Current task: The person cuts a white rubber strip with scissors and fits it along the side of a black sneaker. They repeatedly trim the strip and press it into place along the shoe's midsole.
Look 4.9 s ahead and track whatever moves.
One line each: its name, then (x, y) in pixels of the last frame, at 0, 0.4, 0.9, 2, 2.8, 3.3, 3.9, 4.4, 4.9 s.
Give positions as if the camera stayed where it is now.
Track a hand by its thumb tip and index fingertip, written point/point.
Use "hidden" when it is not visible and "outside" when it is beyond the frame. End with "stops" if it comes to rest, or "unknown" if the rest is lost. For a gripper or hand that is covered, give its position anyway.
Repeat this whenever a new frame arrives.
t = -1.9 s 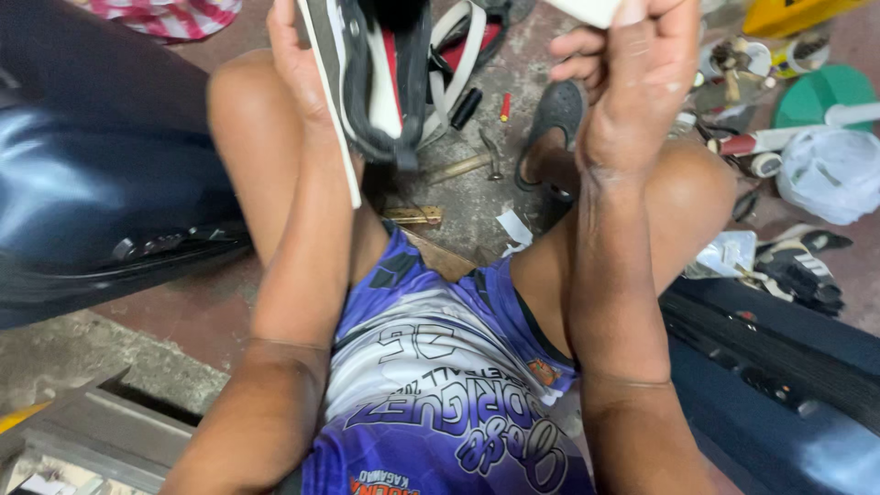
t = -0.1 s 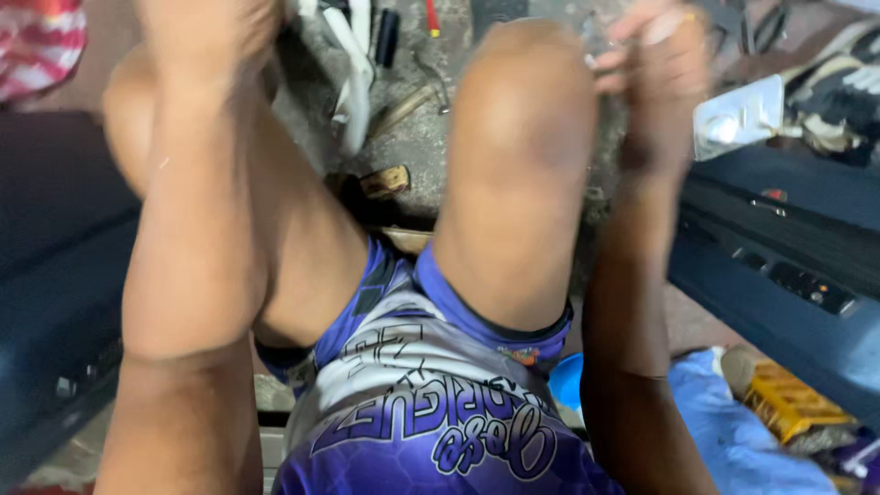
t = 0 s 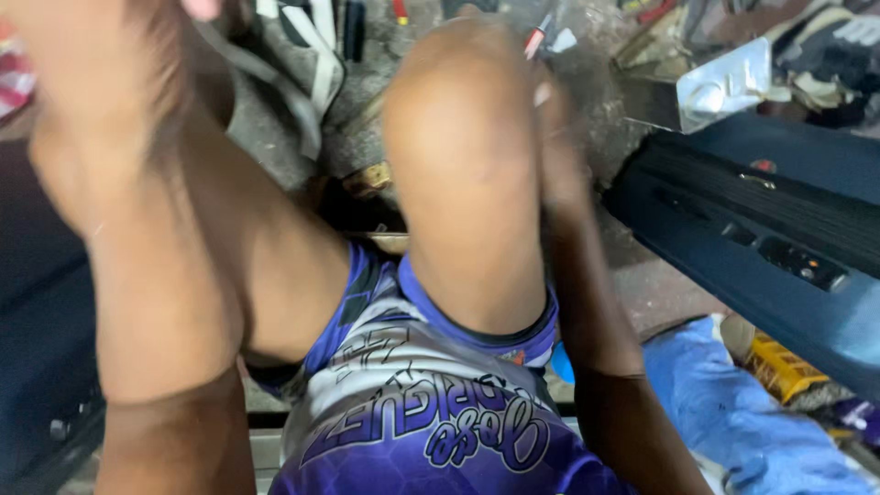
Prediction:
white rubber strip: (275, 85) (271, 7) outside outside outside outside outside outside outside
large metal scissors: hidden (542, 85) (544, 77) hidden (684, 116) (333, 65) (331, 11) (329, 5) (345, 3)
left hand: (239, 8)/(238, 15) (258, 58)/(267, 56) outside outside outside outside outside outside outside
right hand: (579, 82)/(564, 83) (489, 166)/(480, 159) (524, 95)/(556, 83) (538, 158)/(524, 153) (654, 256)/(606, 194) (387, 178)/(429, 161) (382, 147)/(425, 150) (373, 155)/(433, 162) (384, 150)/(433, 161)

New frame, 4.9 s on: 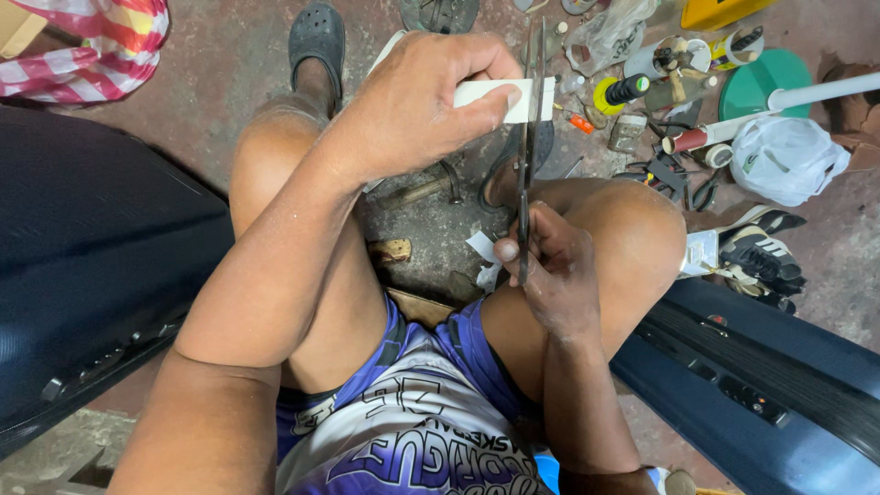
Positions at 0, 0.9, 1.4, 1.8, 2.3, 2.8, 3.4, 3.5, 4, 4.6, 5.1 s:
white rubber strip: (500, 98) (502, 110) (499, 113) (494, 110) (506, 123) stops
left hand: (508, 99)/(501, 89) (511, 113)/(506, 102) (514, 116)/(506, 105) (512, 115)/(506, 105) (524, 127)/(515, 117) (522, 126)/(512, 118) (521, 123)/(511, 115) (520, 123)/(509, 115) (520, 129)/(510, 124) stops
right hand: (495, 239)/(516, 255) (496, 241)/(514, 253) (499, 237)/(514, 253) (499, 236)/(514, 250) (510, 252)/(514, 247) (511, 259)/(523, 252) (506, 250)/(526, 256) (506, 249)/(525, 256) (505, 260)/(517, 254) (506, 255)/(527, 256) (502, 249)/(523, 256)

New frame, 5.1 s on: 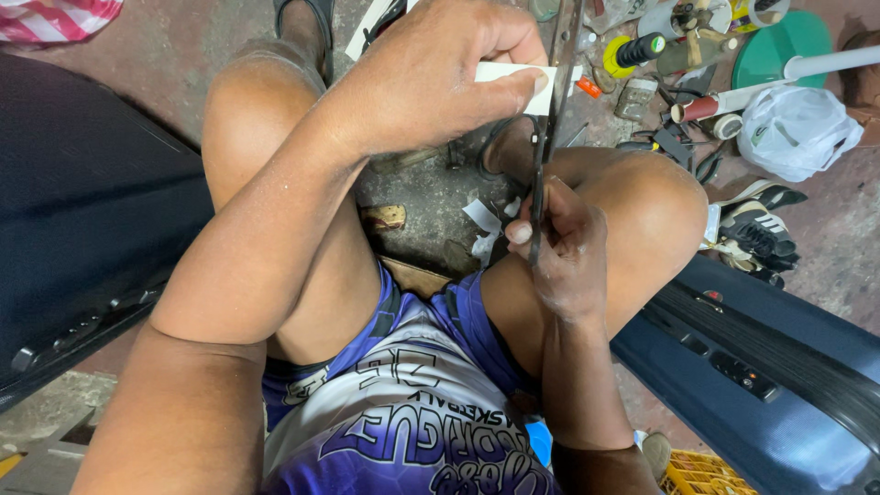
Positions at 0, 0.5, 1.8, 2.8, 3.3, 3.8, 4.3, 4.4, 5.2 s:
white rubber strip: (514, 81) (517, 88) (513, 74) (592, 137) (560, 166) (551, 140) (525, 65) (520, 63) (513, 58)
large metal scissors: (543, 135) (543, 137) (550, 129) (683, 103) (664, 124) (651, 125) (558, 132) (555, 131) (549, 132)
left hand: (530, 89)/(521, 82) (527, 95)/(524, 89) (526, 78)/(518, 73) (575, 147)/(594, 126) (563, 200)/(607, 148) (554, 156)/(562, 135) (542, 87)/(543, 57) (538, 85)/(541, 54) (533, 76)/(540, 54)
right hand: (508, 225)/(527, 232) (511, 225)/(524, 227) (520, 219)/(520, 218) (628, 168)/(597, 157) (612, 172)/(597, 179) (623, 195)/(588, 183) (545, 223)/(539, 223) (543, 224)/(538, 224) (529, 222)/(531, 221)

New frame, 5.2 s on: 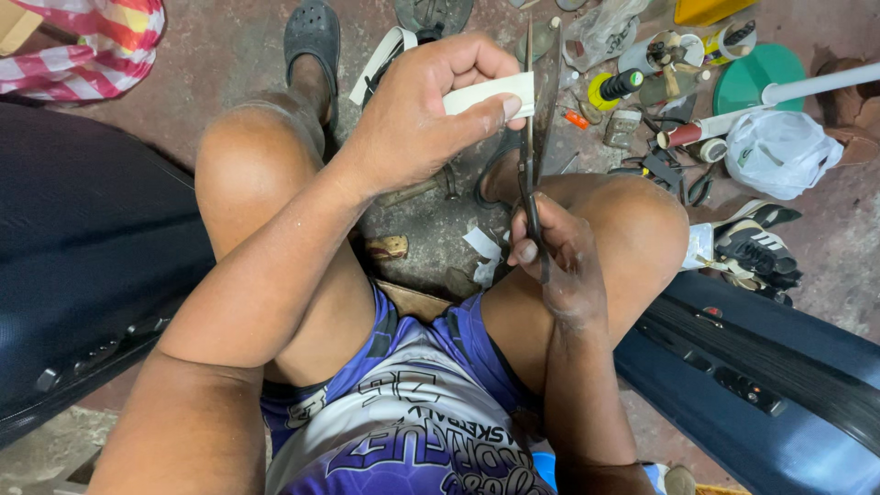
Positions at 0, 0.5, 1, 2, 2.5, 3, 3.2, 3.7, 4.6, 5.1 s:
white rubber strip: (488, 96) (487, 98) (484, 98) (485, 101) (484, 102) (485, 105) (484, 104) (484, 107) (492, 121) (490, 122)
left hand: (506, 111)/(512, 92) (501, 116)/(509, 97) (498, 117)/(509, 96) (500, 118)/(506, 103) (495, 118)/(500, 107) (495, 117)/(496, 113) (496, 118)/(496, 114) (498, 119)/(493, 119) (503, 137)/(498, 134) (499, 137)/(496, 137)

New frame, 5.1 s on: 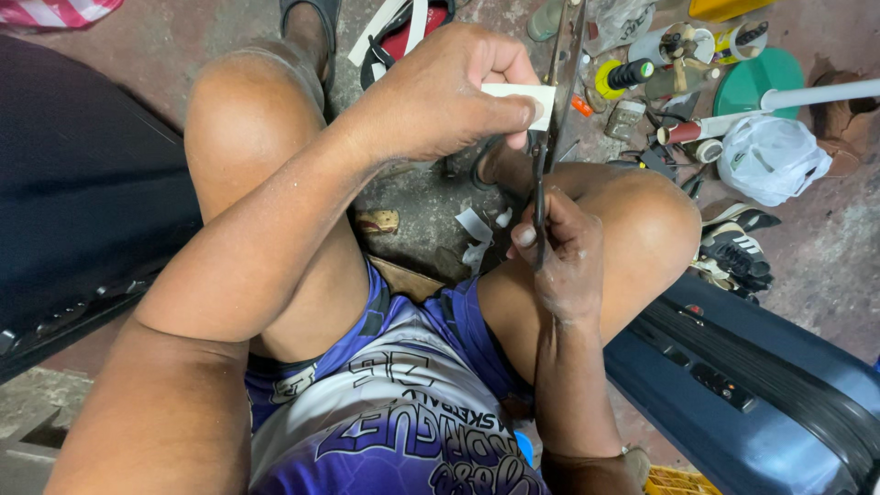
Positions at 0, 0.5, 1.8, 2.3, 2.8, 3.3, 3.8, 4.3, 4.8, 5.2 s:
white rubber strip: (518, 99) (517, 91) (540, 112) (575, 90) (501, 92) outside outside outside outside (527, 16)
large metal scissors: (542, 148) (565, 127) (554, 139) (562, 99) (573, 45) outside outside outside outside outside
right hand: (515, 225)/(525, 236) (530, 206)/(528, 219) (520, 145)/(519, 140) unknown

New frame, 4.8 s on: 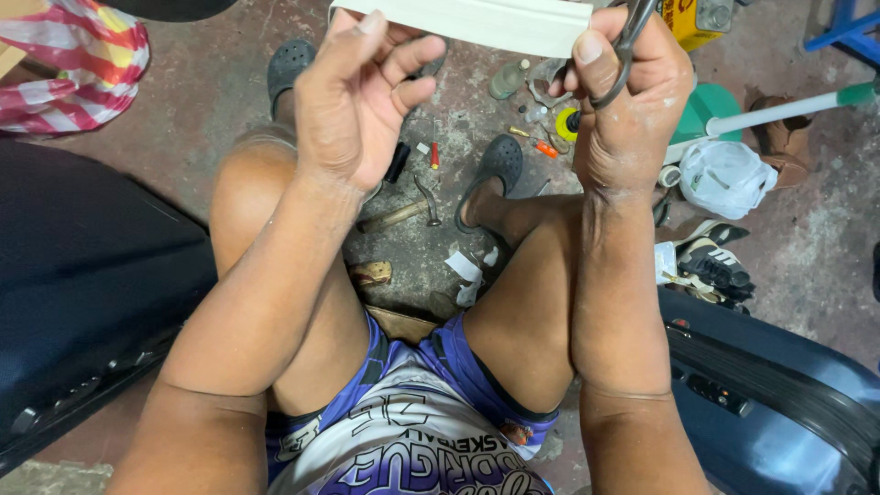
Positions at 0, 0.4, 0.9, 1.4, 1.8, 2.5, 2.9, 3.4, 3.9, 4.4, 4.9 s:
white rubber strip: (467, 16) (496, 92) (466, 94) (476, 79) (485, 93) (492, 107) (495, 110) (523, 90) (507, 60) (441, 79) (441, 95)
large metal scissors: (628, 34) (560, 55) (673, 33) (577, 48) (561, 47) (563, 56) (568, 57) (619, 58) (584, 63) (508, 145) (486, 150)
left hand: (385, 22)/(415, 16) (485, 100)/(462, 102) (485, 94)/(473, 94) (482, 89)/(476, 75) (463, 103)/(480, 81) (478, 122)/(456, 110) (478, 127)/(459, 119) (503, 135)/(512, 134) (491, 76)/(499, 69) (461, 92)/(454, 86) (464, 108)/(461, 94)
right hand: (590, 43)/(582, 43) (522, 84)/(532, 90) (640, 37)/(635, 62) (542, 85)/(546, 82) (517, 103)/(527, 86) (508, 125)/(529, 114) (513, 126)/(536, 118) (582, 44)/(584, 56) (553, 59)/(557, 70) (513, 219)/(527, 222) (496, 226)/(505, 228)

